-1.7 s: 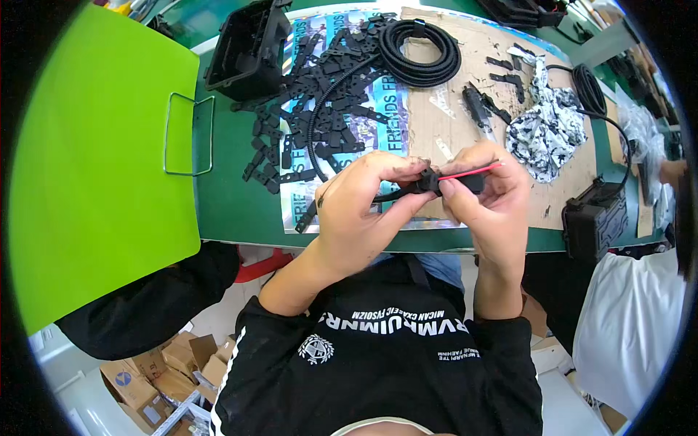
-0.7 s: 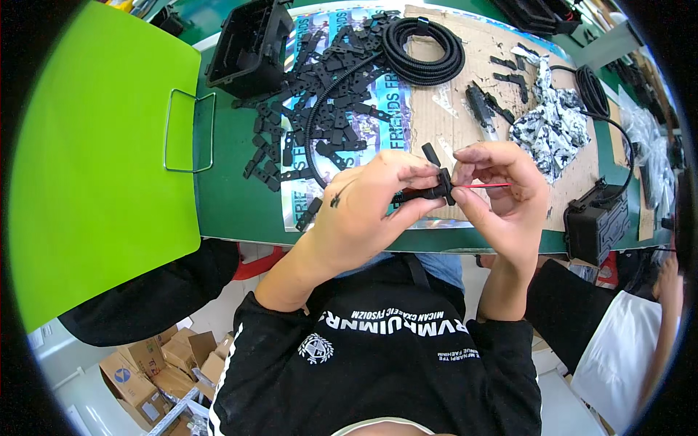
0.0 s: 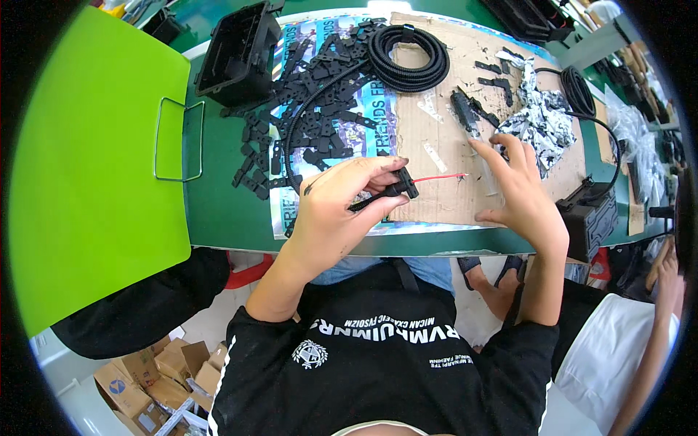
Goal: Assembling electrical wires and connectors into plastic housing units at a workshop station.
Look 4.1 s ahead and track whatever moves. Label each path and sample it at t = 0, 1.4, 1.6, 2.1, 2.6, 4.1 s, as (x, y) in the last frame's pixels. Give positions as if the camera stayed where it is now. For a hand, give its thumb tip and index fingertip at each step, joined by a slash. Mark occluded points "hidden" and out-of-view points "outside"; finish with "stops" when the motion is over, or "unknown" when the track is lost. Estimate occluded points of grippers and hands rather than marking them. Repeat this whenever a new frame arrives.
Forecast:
black-tipped glue syringe: (471, 129) (467, 222) (467, 221) (467, 224) (472, 227) (475, 257)
flat black rubber gasket: (407, 181) (395, 168) (395, 168) (396, 170) (406, 172) (411, 206)
left hand: (398, 198)/(399, 161) (392, 191)/(390, 163) (394, 190)/(392, 164) (395, 192)/(393, 166) (395, 193)/(389, 160) (379, 225)/(400, 198)
right hand: (489, 211)/(480, 144) (557, 273)/(491, 262) (551, 273)/(491, 261) (551, 274)/(491, 266) (555, 283)/(494, 270) (557, 299)/(498, 300)

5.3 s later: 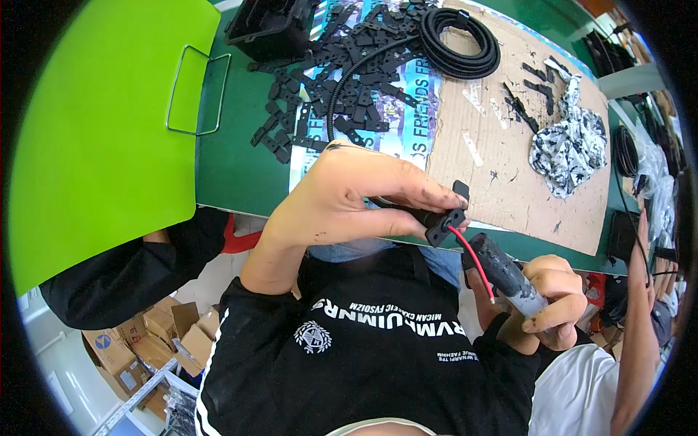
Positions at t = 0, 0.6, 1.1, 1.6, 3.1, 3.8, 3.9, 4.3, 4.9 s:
coiled black corrugated cable: (459, 44) (470, 37) (477, 32) (475, 39) (459, 98) (492, 32) (495, 35) (458, 118) (495, 34)
black plastic housing: (272, 25) (272, 25) (272, 25) outside (388, 37) (413, 38) (416, 40) (423, 44) (422, 48)
black-tipped glue syringe: (513, 283) (543, 185) (537, 179) stops
flat black rubber gasket: (452, 215) (488, 178) (639, 198) (524, 52) (442, 7) (435, 33) (429, 42) (426, 46) hidden
left hand: (420, 238)/(451, 204) (463, 211)/(470, 111) (427, 62)/(402, 6) outside (366, 18)/(373, 10) (387, 23)/(385, 14) (391, 30)/(384, 10) (404, 45)/(392, 2) (407, 58)/(401, 10)
right hand: (575, 333)/(524, 324) (542, 212)/(544, 193) (634, 222)/(623, 193) (526, 88)/(539, 72) (468, 36)/(469, 31) (450, 54)/(467, 54) (447, 67)/(456, 60) (458, 66)/(461, 51) (429, 61)/(436, 47)

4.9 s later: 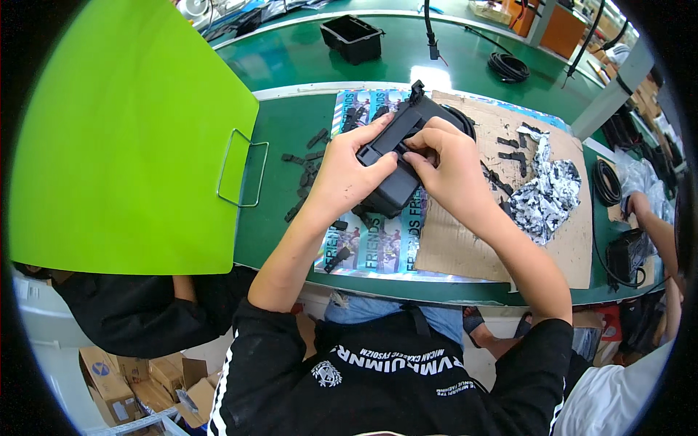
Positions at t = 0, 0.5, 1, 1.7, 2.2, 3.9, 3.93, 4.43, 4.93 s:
coiled black corrugated cable: (461, 122) (452, 131) (550, 127) (624, 172) (583, 160) stops
coiled black corrugated cable: (508, 68) (508, 68) (508, 68) (508, 68) (508, 68) (535, 79) (528, 75) (418, 148) (436, 231)
black plastic housing: (401, 153) (392, 144) (340, 149) (586, 297) (583, 289) (600, 251) stops
black plastic housing: (352, 39) (352, 39) (352, 39) (352, 39) (352, 39) (331, 83) (317, 85) (292, 106) (292, 106)
left hand: (394, 158)/(390, 119) (374, 148)/(369, 117) (336, 149)/(328, 107) (582, 264)/(580, 268) (579, 266)/(572, 266) (309, 117)/(310, 103) (301, 121)/(303, 108) (383, 132)/(389, 143) (330, 50)/(343, 53)
right hand: (411, 157)/(415, 146) (448, 126)/(463, 108) (570, 118)/(582, 101) (632, 144)/(628, 128) (598, 164)/(603, 148) (543, 99)/(543, 86) (541, 98)/(540, 84) (541, 188)/(536, 157) (500, 277)/(486, 258)

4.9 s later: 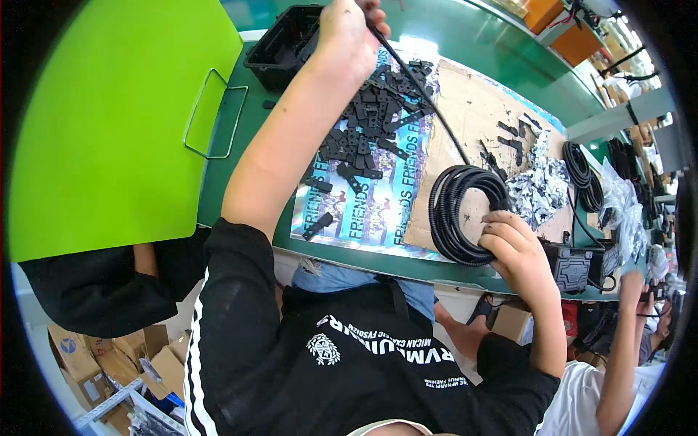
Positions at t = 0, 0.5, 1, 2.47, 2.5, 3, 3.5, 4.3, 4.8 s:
coiled black corrugated cable: (470, 215) (443, 200) (450, 200) (469, 206) (468, 206) (468, 208) (470, 208) (470, 212) (463, 206)
flat black rubber gasket: hidden hidden hidden (516, 100) (519, 101) (515, 135) (514, 150) (511, 161) (509, 151)
left hand: outside outside (459, 21)/(471, 42) (498, 120)/(501, 121) (498, 126)/(505, 119) (488, 138)/(491, 123) (496, 150)/(500, 131) (492, 151)/(514, 128) (488, 142)/(512, 121)
right hand: (491, 263)/(483, 243) (411, 154)/(406, 139) (428, 186)/(418, 176) (529, 100)/(522, 91) (535, 101)/(527, 92) (525, 122)/(526, 122) (523, 136)/(528, 133) (520, 140)/(519, 137) (483, 296)/(500, 236)

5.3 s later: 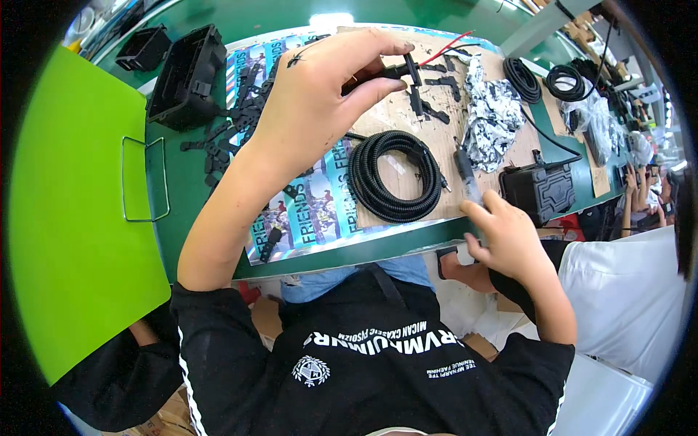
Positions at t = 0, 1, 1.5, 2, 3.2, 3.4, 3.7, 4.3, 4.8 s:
black-tipped glue syringe: (471, 187) (484, 167) (485, 171) (493, 173) (500, 182) (500, 182) (500, 180) (503, 205) (503, 217)
flat black rubber gasket: (414, 82) (428, 109) (432, 111) (437, 112) (436, 109) (435, 108) (432, 106) (415, 119) (414, 125)
left hand: (391, 83)/(404, 49) (406, 108)/(418, 78) unknown
right hand: (473, 242)/(472, 209) (560, 245)/(500, 216) (553, 245)/(500, 221) (567, 251)/(507, 228) (570, 261)/(512, 237) (570, 262)/(513, 238) (572, 262)/(511, 238) (579, 272)/(514, 256) (577, 279)/(508, 268)

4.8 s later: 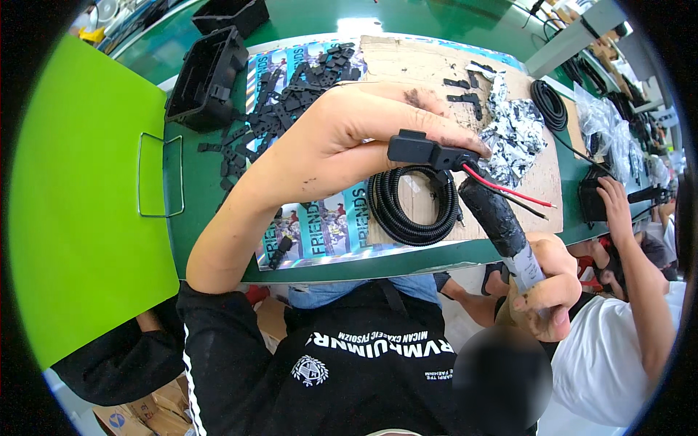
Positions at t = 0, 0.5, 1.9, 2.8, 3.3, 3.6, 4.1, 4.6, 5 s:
coiled black corrugated cable: (413, 202) (419, 199) (437, 187) (439, 188) (439, 190) (440, 190) (437, 193) stops
black plastic housing: (206, 80) (206, 80) (307, 55) (338, 67) (340, 70) (348, 65) (366, 47) (363, 64) (364, 72)
black-tipped glue syringe: (513, 249) (527, 195) hidden hidden hidden hidden hidden hidden hidden
flat black rubber gasket: (429, 152) (425, 104) (380, 30) (382, 35) (388, 33) (391, 32) (385, 47) (374, 60) (374, 61)
left hand: (431, 160)/(465, 146) (416, 111)/(427, 85) (258, 37)/(268, 37) (293, 46)/(305, 49) (296, 45)/(309, 51) (307, 47)/(318, 52) (337, 50)/(345, 38) (339, 61)/(349, 56) (339, 65)/(337, 52)
right hand: (577, 320)/(511, 300) (523, 230)/(535, 194) (399, 64)/(404, 41) (402, 64)/(409, 49) (407, 66)/(413, 51) (412, 61)/(417, 46) (410, 61)/(411, 51) (399, 72)/(401, 63) (399, 72)/(399, 62)

